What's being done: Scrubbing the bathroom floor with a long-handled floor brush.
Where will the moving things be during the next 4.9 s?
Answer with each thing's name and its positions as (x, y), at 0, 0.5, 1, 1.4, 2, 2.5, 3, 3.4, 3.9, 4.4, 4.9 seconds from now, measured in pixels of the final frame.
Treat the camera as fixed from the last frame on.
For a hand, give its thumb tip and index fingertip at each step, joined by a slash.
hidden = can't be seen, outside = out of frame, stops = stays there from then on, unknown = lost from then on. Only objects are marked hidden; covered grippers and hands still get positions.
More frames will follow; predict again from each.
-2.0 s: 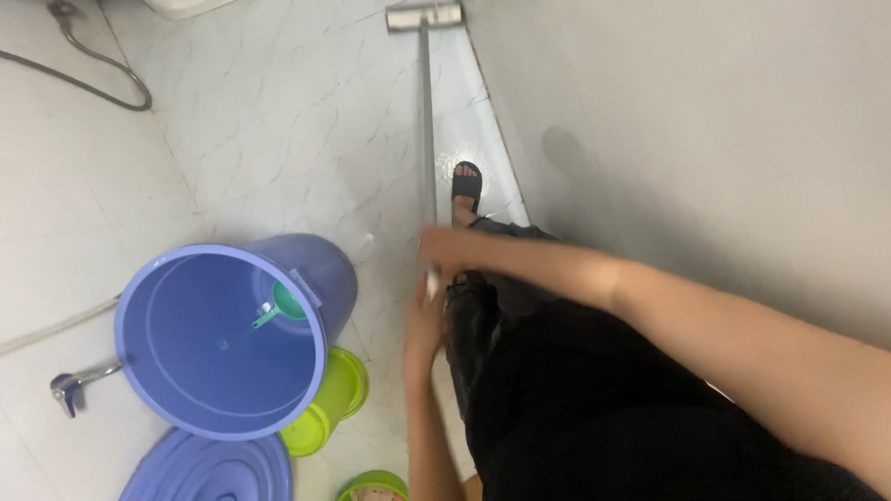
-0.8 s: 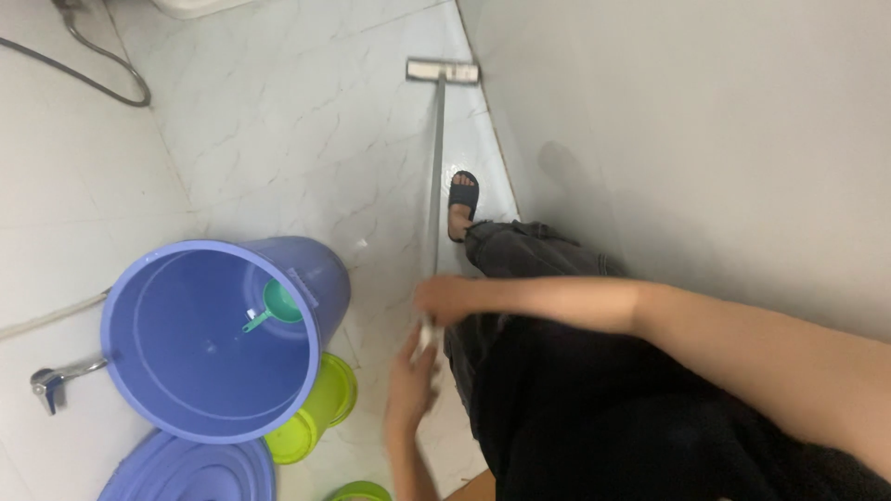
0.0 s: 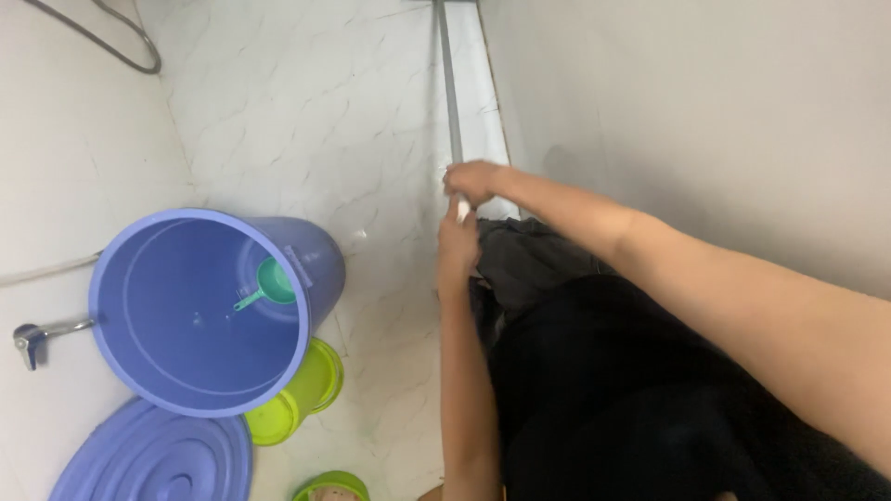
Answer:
long-handled floor brush: (450, 77) (445, 247) (445, 54) (435, 135) (423, 126) (439, 131) (418, 171) (445, 70) (448, 204) (457, 61) (454, 159)
left hand: (472, 214)/(455, 194) (428, 443)/(402, 410) (490, 198)/(474, 178) (453, 301)/(442, 284) (449, 286)/(438, 269) (446, 313)/(436, 298) (447, 359)/(428, 341) (481, 183)/(466, 174) (463, 407)/(447, 383) (482, 187)/(469, 167) (448, 348)/(437, 325)
right hand: (472, 208)/(456, 198) (434, 406)/(437, 393) (473, 180)/(459, 168) (449, 278)/(440, 270) (438, 268)/(429, 258) (444, 279)/(438, 279) (441, 329)/(434, 321) (481, 171)/(457, 157) (462, 372)/(455, 355) (478, 170)/(466, 160) (449, 317)/(443, 308)

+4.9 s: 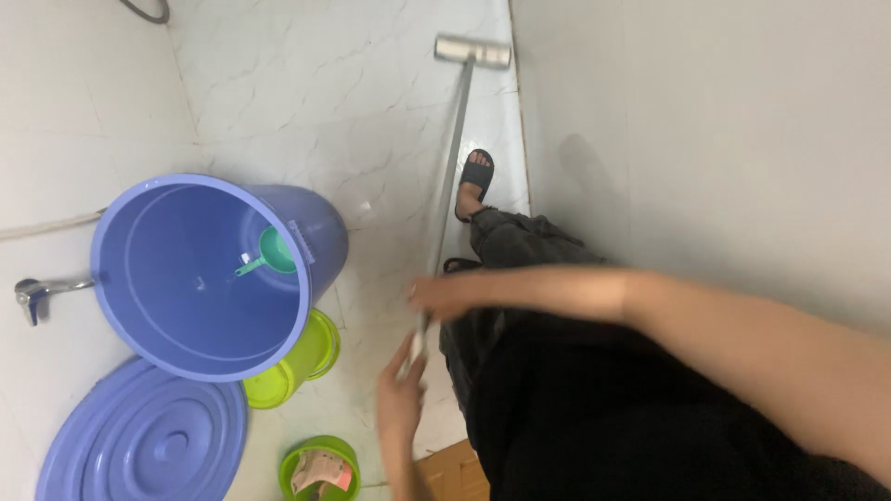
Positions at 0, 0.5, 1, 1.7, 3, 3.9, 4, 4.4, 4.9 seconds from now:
long-handled floor brush: (452, 164) (418, 198) (400, 52) (422, 165) (345, 86) (383, 120) (370, 80) (373, 136) (389, 125)
left hand: (423, 361)/(414, 335) (439, 387)/(425, 369) (437, 179)/(422, 169) (466, 289)/(458, 292) (395, 187)/(383, 195) (427, 222)/(415, 235) (417, 170)/(405, 181) (418, 222)/(407, 233) (435, 236)/(436, 246)
right hand: (430, 326)/(425, 316) (438, 357)/(429, 345) (453, 186)/(418, 157) (438, 282)/(431, 266) (423, 198)/(403, 143) (473, 214)/(467, 169) (470, 216)/(463, 172) (470, 215)/(466, 171) (463, 222)/(448, 179)

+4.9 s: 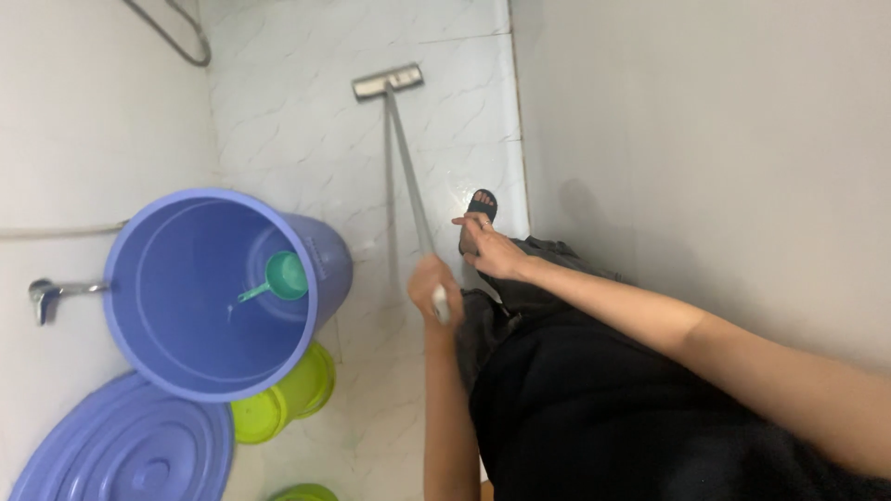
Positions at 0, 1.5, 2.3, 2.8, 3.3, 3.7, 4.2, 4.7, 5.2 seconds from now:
long-handled floor brush: (408, 167) (410, 227) (404, 177) (400, 152) (417, 198) (400, 158) (411, 213) (389, 140) (404, 238)
left hand: (450, 271)/(450, 281) (473, 307)/(462, 315) (467, 263)/(448, 276) (445, 252)/(433, 262) (468, 262)/(452, 283) (451, 276)/(442, 281) (483, 306)/(461, 324) (452, 243)/(440, 253) (426, 318)/(406, 334)
right hand: (469, 259)/(455, 218) (435, 267)/(408, 212) (451, 247)/(440, 182) (435, 260)/(429, 204) (459, 258)/(443, 203) (457, 254)/(441, 208) (455, 268)/(423, 216) (456, 267)/(437, 213) (459, 264)/(433, 211)

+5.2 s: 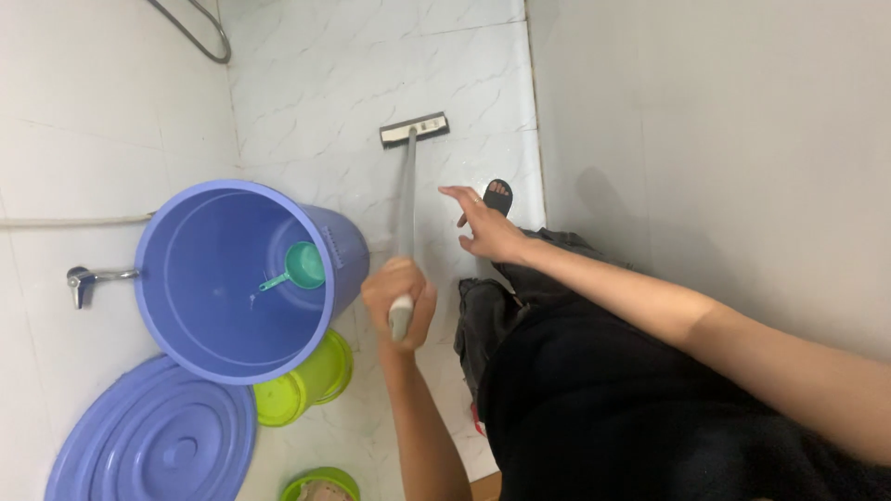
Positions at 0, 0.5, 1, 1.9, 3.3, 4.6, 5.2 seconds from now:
long-handled floor brush: (408, 206) (392, 97) (408, 224) (332, 133) (327, 247) (305, 234) (312, 231)
left hand: (429, 285)/(409, 300) (444, 187)/(432, 194) (461, 324)/(446, 339) (398, 208)/(383, 219) (365, 322)/(359, 338) (372, 306)/(356, 320) (363, 293)/(349, 303)
right hand: (466, 242)/(440, 188) (474, 230)/(450, 187) (425, 275)/(395, 246) (474, 237)/(459, 186) (416, 294)/(385, 242) (425, 284)/(403, 233) (426, 284)/(403, 232)

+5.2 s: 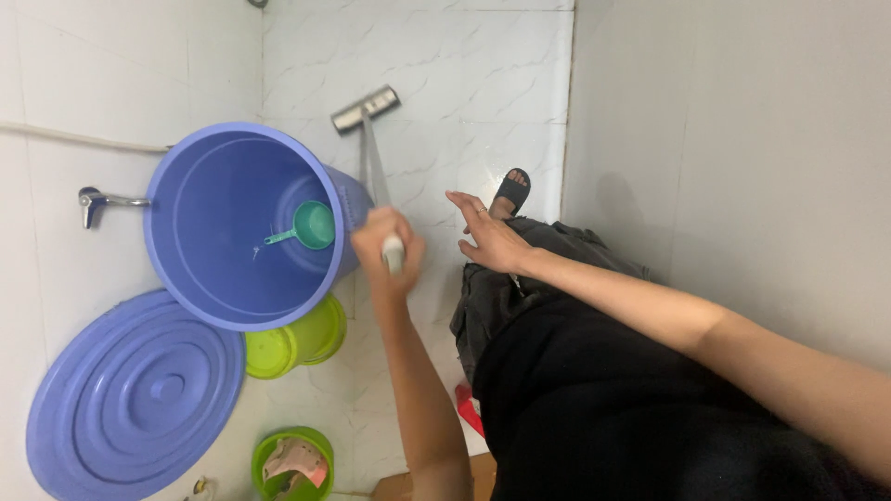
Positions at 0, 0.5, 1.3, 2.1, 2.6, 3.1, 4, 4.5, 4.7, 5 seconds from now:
long-handled floor brush: (374, 164) (363, 143) (400, 207) (378, 181) (314, 154) (349, 168) outside outside (266, 22) outside
left hand: (414, 236)/(400, 243) (404, 228)/(397, 242) (473, 297)/(464, 318) (461, 229)/(450, 253) (398, 207)/(396, 224) (421, 235)/(407, 257) (286, 76)/(287, 82) (298, 74)/(288, 75) (317, 145)/(310, 142) (279, 109)/(273, 107)
right hand: (464, 245)/(450, 189) (469, 237)/(458, 183) (498, 208)/(496, 173) (486, 216)/(480, 178) (486, 231)/(482, 186) (474, 234)/(465, 195) (468, 185)/(464, 146) (408, 135)/(393, 96) (388, 133)/(374, 95) (374, 135)/(361, 96)

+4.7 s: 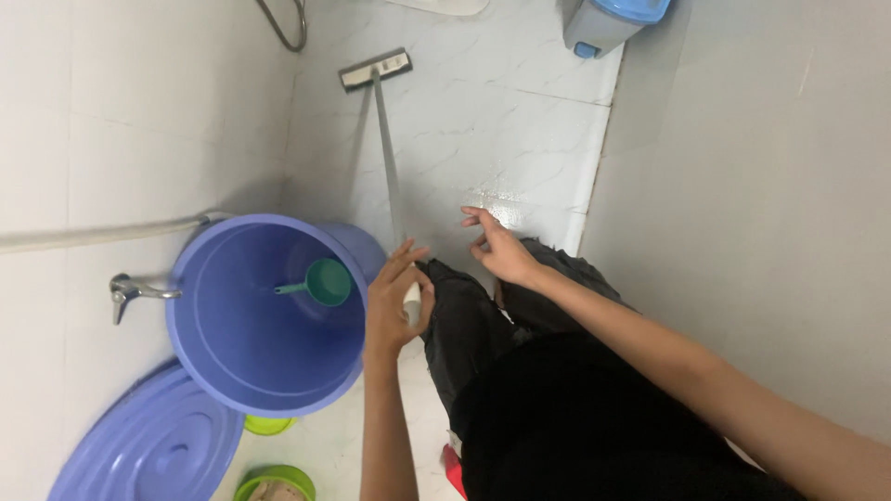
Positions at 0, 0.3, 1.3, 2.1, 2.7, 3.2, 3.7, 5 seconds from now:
long-handled floor brush: (388, 160) (340, 102) (312, 81) (331, 127) (334, 88) (343, 91) (369, 126) (345, 98)
left hand: (424, 284)/(420, 283) (376, 228)/(372, 228) (321, 188)/(304, 191) (357, 235)/(335, 233) (384, 207)/(367, 205) (400, 220)/(385, 215) (415, 256)/(400, 253) (395, 213)/(374, 205)
right hand: (474, 248)/(464, 209) (459, 248)/(449, 208) (312, 151)/(314, 166) (339, 190)/(346, 204) (355, 157)/(362, 174) (366, 167)/(378, 178) (389, 202)/(398, 211) (366, 159)/(368, 174)

